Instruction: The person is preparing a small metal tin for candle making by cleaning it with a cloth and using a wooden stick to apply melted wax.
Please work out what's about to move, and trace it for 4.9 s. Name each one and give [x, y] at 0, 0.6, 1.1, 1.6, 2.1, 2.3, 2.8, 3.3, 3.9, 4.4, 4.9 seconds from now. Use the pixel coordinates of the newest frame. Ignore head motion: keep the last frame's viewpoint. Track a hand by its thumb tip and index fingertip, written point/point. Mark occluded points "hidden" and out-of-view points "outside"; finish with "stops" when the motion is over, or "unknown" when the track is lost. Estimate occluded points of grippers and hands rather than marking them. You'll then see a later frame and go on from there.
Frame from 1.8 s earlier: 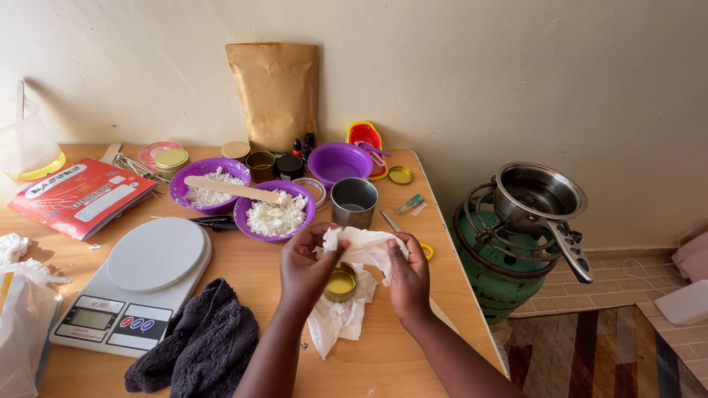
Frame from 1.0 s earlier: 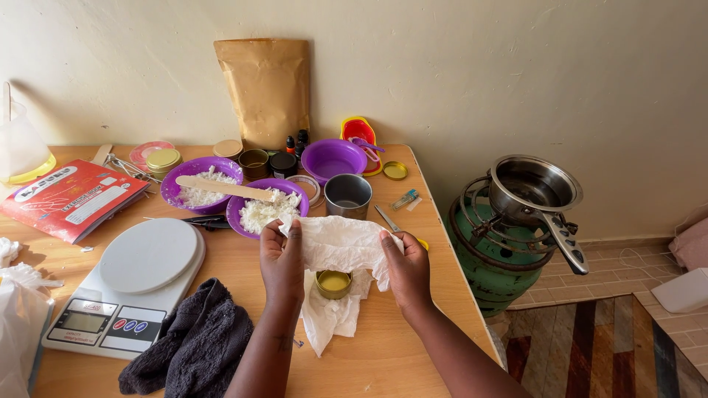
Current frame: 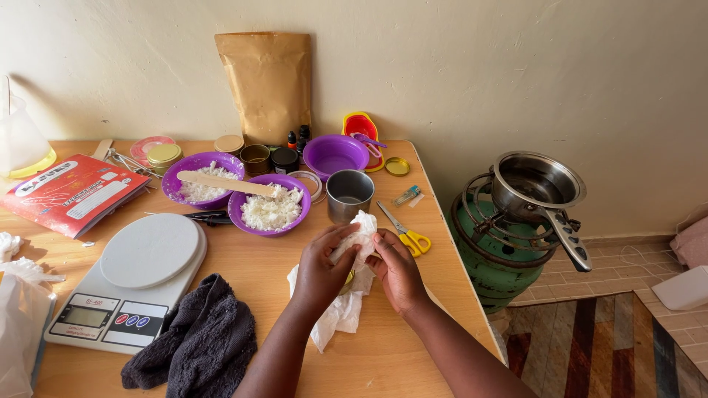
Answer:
small gold metal tin: [348, 276] [348, 276] [348, 276] [334, 274] [342, 258] [340, 245] [327, 229] [324, 228] [343, 227] [318, 225] [346, 241]
white cleaning wipe: [360, 239] [370, 239] [381, 242] [382, 243] [378, 246] [378, 246] [348, 258] [374, 248] [361, 265] [379, 244] [371, 243]
left hand: [361, 247]/[360, 227] [359, 245]/[358, 234] [338, 235]/[323, 211] [335, 296]/[334, 258] [343, 280]/[335, 239] [350, 261]/[331, 235] [344, 232]/[320, 230] [344, 231]/[317, 222] [361, 240]/[327, 220] [330, 244]/[304, 212] [353, 267]/[336, 212]
right hand: [377, 235]/[366, 233] [371, 242]/[378, 216] [376, 238]/[375, 227] [379, 238]/[376, 229] [378, 237]/[374, 231] [382, 235]/[382, 222] [351, 268]/[345, 235] [373, 255]/[367, 233] [360, 237]/[351, 242] [384, 219]/[371, 229] [361, 249]/[368, 233]

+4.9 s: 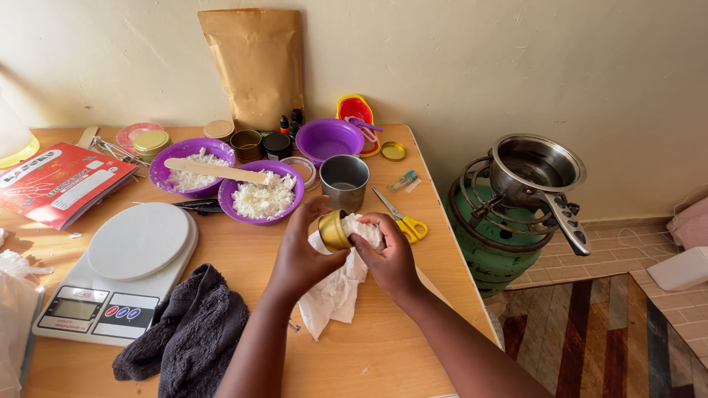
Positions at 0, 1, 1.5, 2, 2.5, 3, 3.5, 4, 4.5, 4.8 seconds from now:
white cleaning wipe: [364, 231] [363, 221] [363, 242] [357, 236] [352, 245] [353, 239] [358, 238] [357, 241] [360, 237] [347, 235]
left hand: [345, 255]/[326, 199] [313, 205]/[331, 222] [342, 222]/[347, 235] [339, 219]/[348, 231] [335, 216]/[348, 240] [336, 215]/[347, 234] [338, 217]/[350, 233] [339, 219]/[349, 221] [335, 217]/[349, 223] [320, 212]/[338, 224]
right hand: [353, 237]/[361, 221] [366, 232]/[369, 204] [352, 241]/[352, 229] [358, 241]/[352, 216] [349, 252]/[350, 232] [358, 251]/[355, 220] [357, 248]/[358, 224] [356, 250]/[353, 229] [354, 256]/[359, 227] [349, 247]/[350, 233]

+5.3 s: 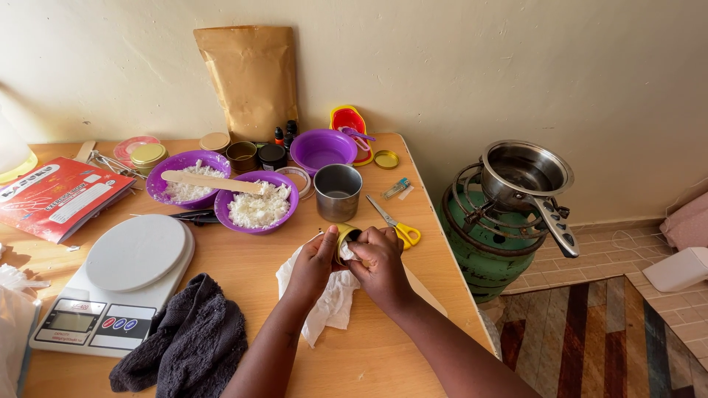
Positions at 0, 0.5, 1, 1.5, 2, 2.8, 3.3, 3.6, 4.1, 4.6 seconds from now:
small gold metal tin: [345, 242] [347, 240] [326, 236] [333, 238] [335, 237] [332, 239] [332, 240] [325, 239] [261, 228] [272, 227]
white cleaning wipe: [348, 251] [356, 240] [329, 244] [330, 249] [343, 238] [338, 238] [337, 239] [333, 236] [258, 219] [273, 217]
left hand: [332, 230]/[345, 242] [333, 223]/[349, 236] [306, 218]/[324, 218] [316, 225]/[332, 238] [326, 229]/[332, 229] [318, 225]/[332, 231] [317, 226]/[329, 242] [309, 224]/[324, 240] [228, 231]/[256, 226] [240, 225]/[268, 224]
right hand: [346, 256]/[348, 257] [351, 244]/[364, 258] [347, 253]/[337, 252] [348, 256]/[329, 255] [354, 257]/[337, 252] [350, 272]/[346, 233] [351, 267]/[338, 224] [336, 260]/[331, 232] [343, 254]/[330, 236] [323, 245]/[304, 227]

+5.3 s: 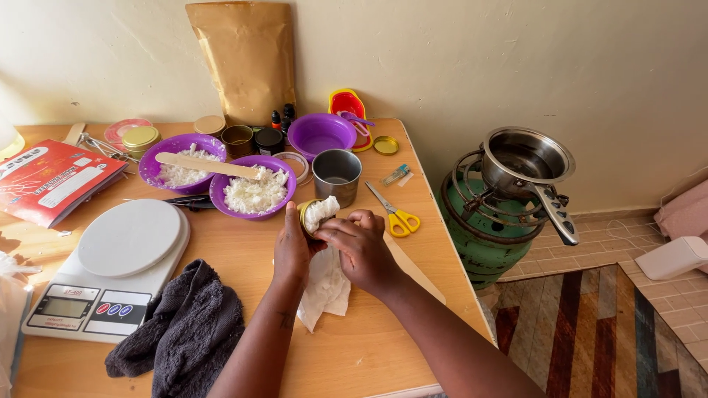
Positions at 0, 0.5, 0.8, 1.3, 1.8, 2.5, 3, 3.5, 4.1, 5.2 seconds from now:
small gold metal tin: [313, 218] [323, 226] stops
white cleaning wipe: [322, 212] [328, 217] [336, 213] [334, 226] [333, 239] [333, 234] [325, 227] [330, 220] [337, 217] [331, 235]
left hand: [289, 201]/[317, 219] [306, 206]/[321, 228] [310, 205]/[322, 228] [312, 207]/[323, 230] [307, 209]/[321, 233] [313, 211]/[326, 237] [306, 209]/[322, 227] [304, 207]/[323, 233] [313, 207]/[322, 235] [314, 213]/[324, 230]
right hand: [341, 236]/[318, 239] [351, 239]/[316, 227] [348, 248]/[314, 225] [347, 250]/[322, 219] [350, 247]/[329, 219] [354, 241]/[330, 209] [348, 255]/[322, 220] [348, 246]/[325, 214] [349, 252]/[317, 227] [337, 259]/[329, 223]

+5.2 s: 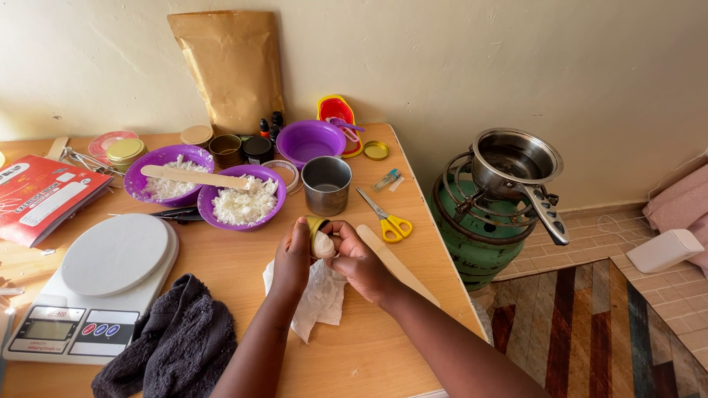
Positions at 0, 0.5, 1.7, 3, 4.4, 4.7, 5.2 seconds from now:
white cleaning wipe: [323, 244] [318, 238] [312, 225] [323, 228] [319, 250] stops
left hand: [305, 221]/[316, 239] [297, 216]/[314, 237] [292, 214]/[312, 235] [303, 216]/[316, 239] [299, 219]/[311, 243] [300, 218]/[314, 243] [306, 221]/[315, 248]
right hand: [330, 269]/[320, 231] [320, 246]/[319, 230] [332, 256]/[315, 217] [341, 260]/[317, 249] [329, 276]/[307, 241] [338, 261]/[320, 249] [338, 265]/[327, 263]

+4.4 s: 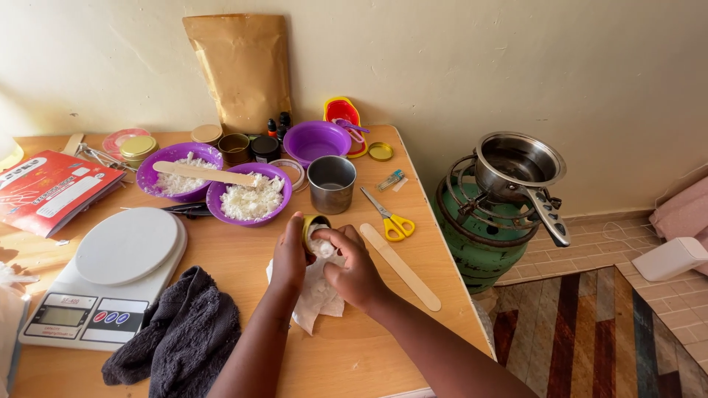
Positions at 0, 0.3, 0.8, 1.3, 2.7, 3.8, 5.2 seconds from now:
white cleaning wipe: [322, 245] [321, 241] [324, 244] [327, 239] [330, 227] [338, 234] [332, 234]
right hand: [331, 271]/[311, 236] [340, 256]/[323, 244] [340, 261]/[330, 259] [324, 264]/[316, 250] [343, 257]/[321, 230] [330, 265]/[326, 246] [331, 276]/[316, 236]

